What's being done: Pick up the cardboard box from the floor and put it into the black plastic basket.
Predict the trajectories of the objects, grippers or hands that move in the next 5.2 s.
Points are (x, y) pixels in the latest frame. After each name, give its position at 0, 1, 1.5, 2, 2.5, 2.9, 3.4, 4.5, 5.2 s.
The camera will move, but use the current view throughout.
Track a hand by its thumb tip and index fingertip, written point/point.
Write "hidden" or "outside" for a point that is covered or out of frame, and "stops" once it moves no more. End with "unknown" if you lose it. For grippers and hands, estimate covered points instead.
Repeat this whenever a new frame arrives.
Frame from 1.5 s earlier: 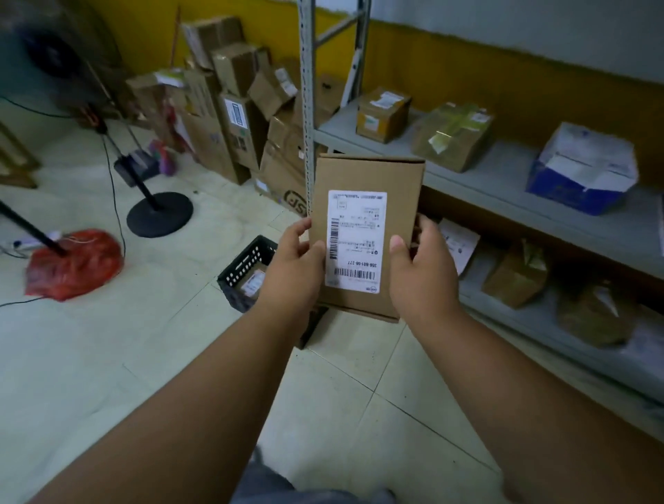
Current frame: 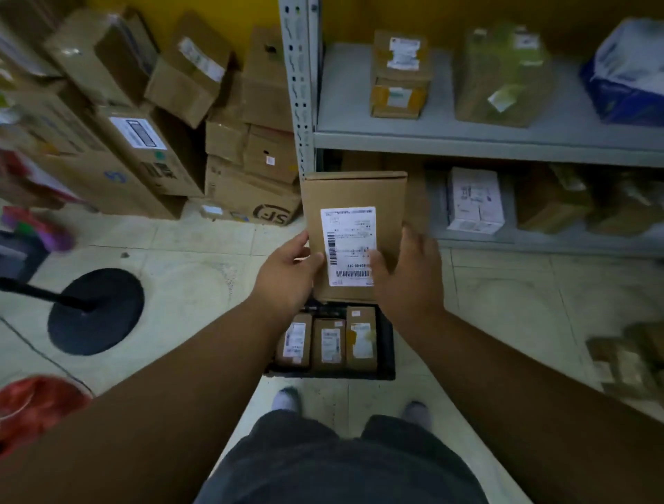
flat cardboard box with white label: (354, 237) (327, 332) (328, 336) (330, 345) stops
left hand: (320, 249)/(321, 223) (315, 338)/(314, 329) (314, 350)/(314, 341) (318, 321)/(325, 312) (358, 269)/(372, 248) (641, 308)/outside outside outside outside
right hand: (374, 247)/(405, 221) (328, 340)/(344, 327) (326, 349)/(333, 345) (332, 316)/(332, 304) (393, 262)/(416, 245) outside outside outside outside

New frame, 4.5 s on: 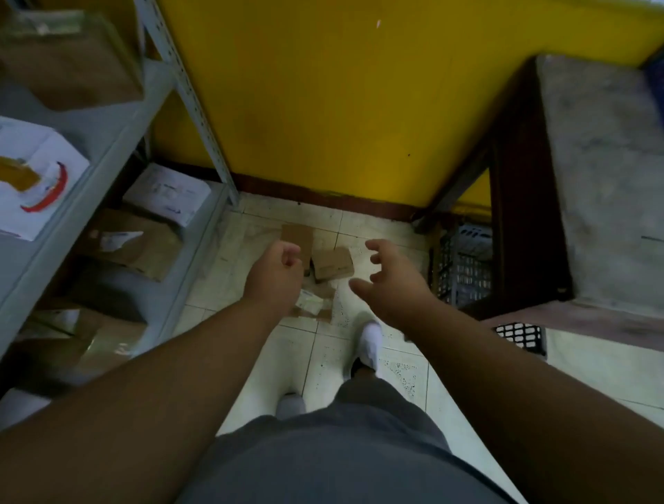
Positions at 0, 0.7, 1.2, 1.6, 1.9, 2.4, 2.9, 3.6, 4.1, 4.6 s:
cardboard box with blue-and-white label: (297, 241) (297, 241) (297, 245) (290, 212) (257, 114) (211, 9) (191, 47) (107, 387) hidden hidden
left hand: (297, 261)/(300, 250) (292, 240)/(290, 239) (286, 252)/(282, 255) (287, 202)/(282, 207) (250, 113)/(228, 105) outside (208, 41)/(134, 28) (162, 405)/outside unknown
right hand: (348, 278)/(365, 237) (302, 249)/(305, 245) (301, 253)/(307, 251) (306, 195)/(315, 214) (269, 87)/(288, 118) outside/(213, 9) (232, 3)/(224, 38) (139, 362)/(69, 311) unknown

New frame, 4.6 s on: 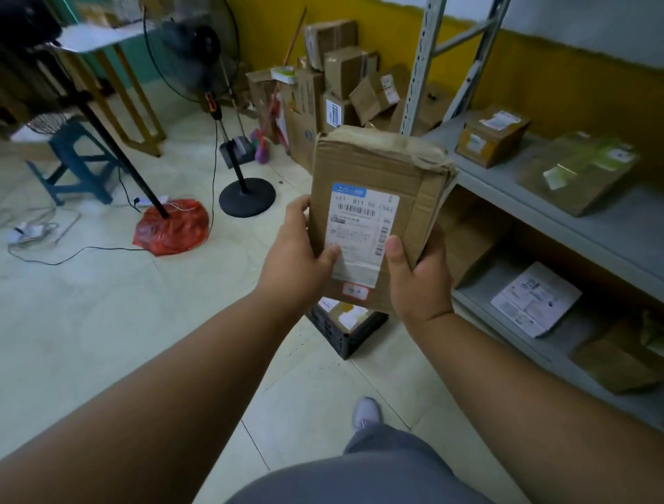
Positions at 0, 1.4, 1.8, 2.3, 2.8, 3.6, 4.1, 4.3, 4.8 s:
cardboard box with blue-and-white label: (376, 220) (333, 226) (325, 261) (318, 270) stops
left hand: (334, 247)/(317, 200) (322, 230)/(326, 222) (316, 267)/(321, 255) (314, 277)/(319, 264) (322, 249)/(329, 243) (369, 174)/(379, 172) (519, 378)/(537, 382) (576, 422)/(595, 430) outside
right hand: (389, 235)/(406, 213) (340, 235)/(353, 234) (330, 272)/(337, 270) (321, 281)/(326, 279) (330, 259)/(336, 256) (374, 189)/(394, 187) (513, 408)/(569, 429) (585, 479)/outside outside

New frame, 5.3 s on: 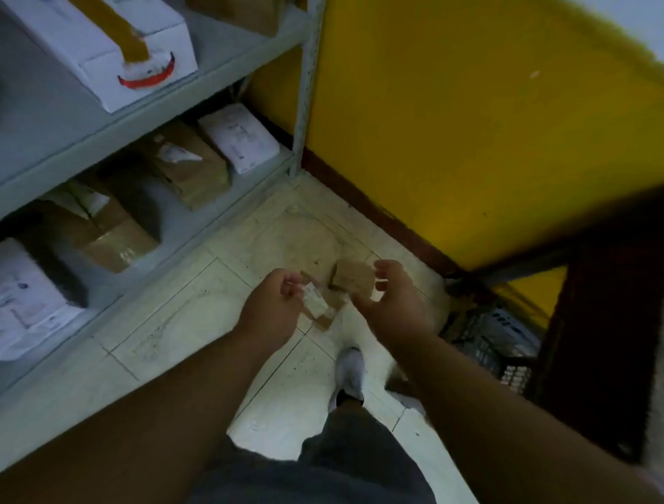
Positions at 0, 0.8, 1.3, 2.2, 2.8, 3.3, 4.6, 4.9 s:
crumpled cardboard box with taped-over label: (316, 301) (310, 298) (296, 253) (2, 447) hidden hidden outside outside
left hand: (301, 290)/(305, 280) (311, 313)/(304, 314) (290, 264)/(277, 255) outside unknown
right hand: (348, 290)/(367, 265) (318, 291)/(325, 286) (304, 255)/(318, 252) (25, 466)/(70, 306) unknown

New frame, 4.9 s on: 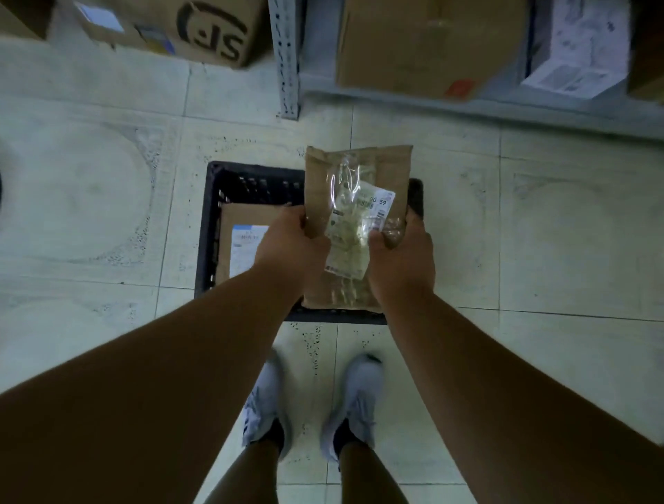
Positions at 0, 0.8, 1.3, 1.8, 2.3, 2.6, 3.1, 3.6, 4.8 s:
crumpled cardboard box with taped-over label: (354, 227) (324, 244) (319, 249) (318, 251) (322, 244) stops
left hand: (319, 239)/(324, 218) (304, 250)/(304, 230) (303, 264)/(297, 249) (308, 275)/(305, 259) (331, 269)/(332, 244) (419, 291)/(425, 251) unknown
right hand: (376, 226)/(397, 207) (349, 246)/(345, 241) (345, 250)/(352, 236) (337, 254)/(351, 244) (358, 257)/(359, 239) (491, 262)/(487, 227) unknown

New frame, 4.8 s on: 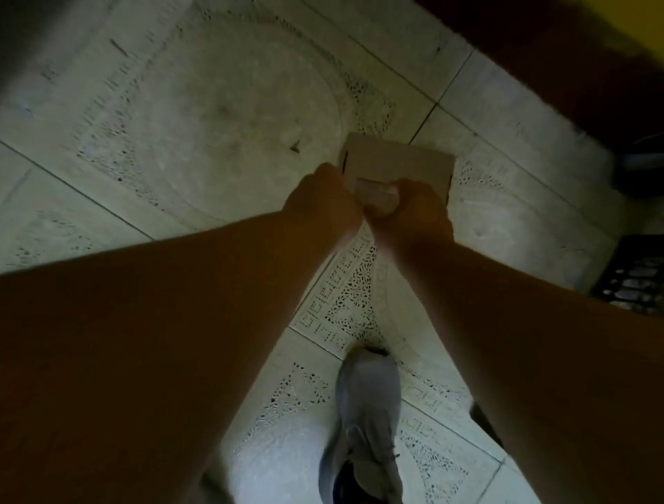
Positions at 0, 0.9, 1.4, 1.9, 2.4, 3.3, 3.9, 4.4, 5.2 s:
small cardboard box with barcode label and red sticker: (397, 177) hidden hidden hidden hidden hidden outside outside outside

